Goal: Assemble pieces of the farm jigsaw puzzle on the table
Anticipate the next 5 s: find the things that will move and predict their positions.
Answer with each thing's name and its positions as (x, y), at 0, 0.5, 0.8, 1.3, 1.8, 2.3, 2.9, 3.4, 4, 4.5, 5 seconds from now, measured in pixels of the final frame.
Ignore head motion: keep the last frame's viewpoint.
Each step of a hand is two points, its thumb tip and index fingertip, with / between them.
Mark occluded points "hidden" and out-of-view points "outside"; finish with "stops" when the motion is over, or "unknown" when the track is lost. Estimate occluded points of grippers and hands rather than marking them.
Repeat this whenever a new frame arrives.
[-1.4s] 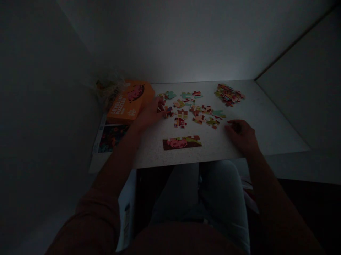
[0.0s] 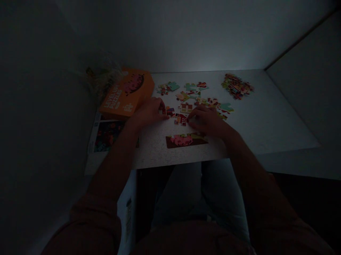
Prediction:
red barn puzzle piece: (181, 120) (177, 121) (180, 119) (188, 115) stops
green and peach puzzle piece: (183, 96) (183, 96) (183, 96) (183, 96) (183, 96) (180, 94) (186, 99) (182, 107) (175, 116) (173, 128) (172, 129)
left hand: (167, 118)/(163, 111) (165, 118)/(163, 109) (164, 117)/(164, 110) (164, 116)/(164, 111) (165, 119)/(163, 114) (167, 121)/(164, 113) (176, 105)/(170, 107) (176, 102)/(173, 112) (170, 112)/(166, 115) (170, 126)/(164, 128) (166, 132)/(164, 127)
right hand: (189, 123)/(187, 121) (180, 122)/(182, 116) (179, 125)/(177, 117) (191, 118)/(185, 114) (191, 104)/(190, 101) (180, 97)/(181, 92) (186, 101)/(186, 94) (182, 113)/(181, 102) (180, 123)/(176, 111) (178, 136)/(177, 124) (176, 137)/(175, 124)

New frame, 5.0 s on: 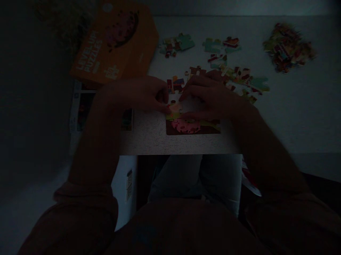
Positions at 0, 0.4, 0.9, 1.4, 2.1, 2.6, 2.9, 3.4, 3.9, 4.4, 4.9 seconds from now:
dark red and purple puzzle piece: (175, 84) (175, 84) (175, 84) (176, 86) (174, 93) stops
red barn puzzle piece: (203, 90) (203, 90) (203, 90) (203, 90) (203, 90) (203, 90) (203, 90) (203, 90) (202, 91) (174, 76) (173, 79)
left hand: (167, 112)/(164, 106) (166, 112)/(163, 105) (168, 96)/(166, 75) (169, 93)/(170, 81) (167, 98)/(167, 88) (165, 101)/(164, 92) (165, 101)/(164, 93) (170, 80)/(167, 79) (172, 67)/(171, 72) (171, 69)/(168, 68) (171, 86)/(167, 79)
right hand: (179, 120)/(180, 103) (177, 118)/(180, 102) (181, 97)/(184, 86) (178, 95)/(180, 83) (176, 101)/(180, 89) (176, 100)/(178, 90) (175, 100)/(178, 91) (206, 81)/(210, 77) (199, 99)/(205, 87) (175, 78)/(182, 74) (174, 82)/(177, 73)

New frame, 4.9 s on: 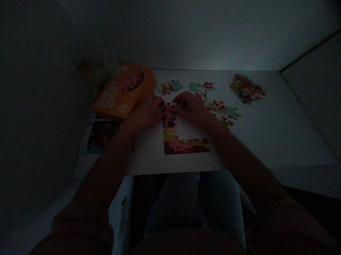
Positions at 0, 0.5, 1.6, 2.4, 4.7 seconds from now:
white fence puzzle piece: (185, 106) (185, 106) (194, 101) (218, 143) (243, 136)
brown puzzle piece: (200, 107) (200, 107) (200, 107) (200, 107) (209, 103)
left hand: (168, 114)/(165, 109) (166, 110)/(163, 106) (170, 110)/(165, 108) (171, 110)/(162, 111) (236, 246)/(225, 236)
right hand: (170, 111)/(172, 104) (185, 105)/(187, 95) (197, 98)/(199, 96) (218, 140)/(217, 136) (200, 113)/(204, 103)

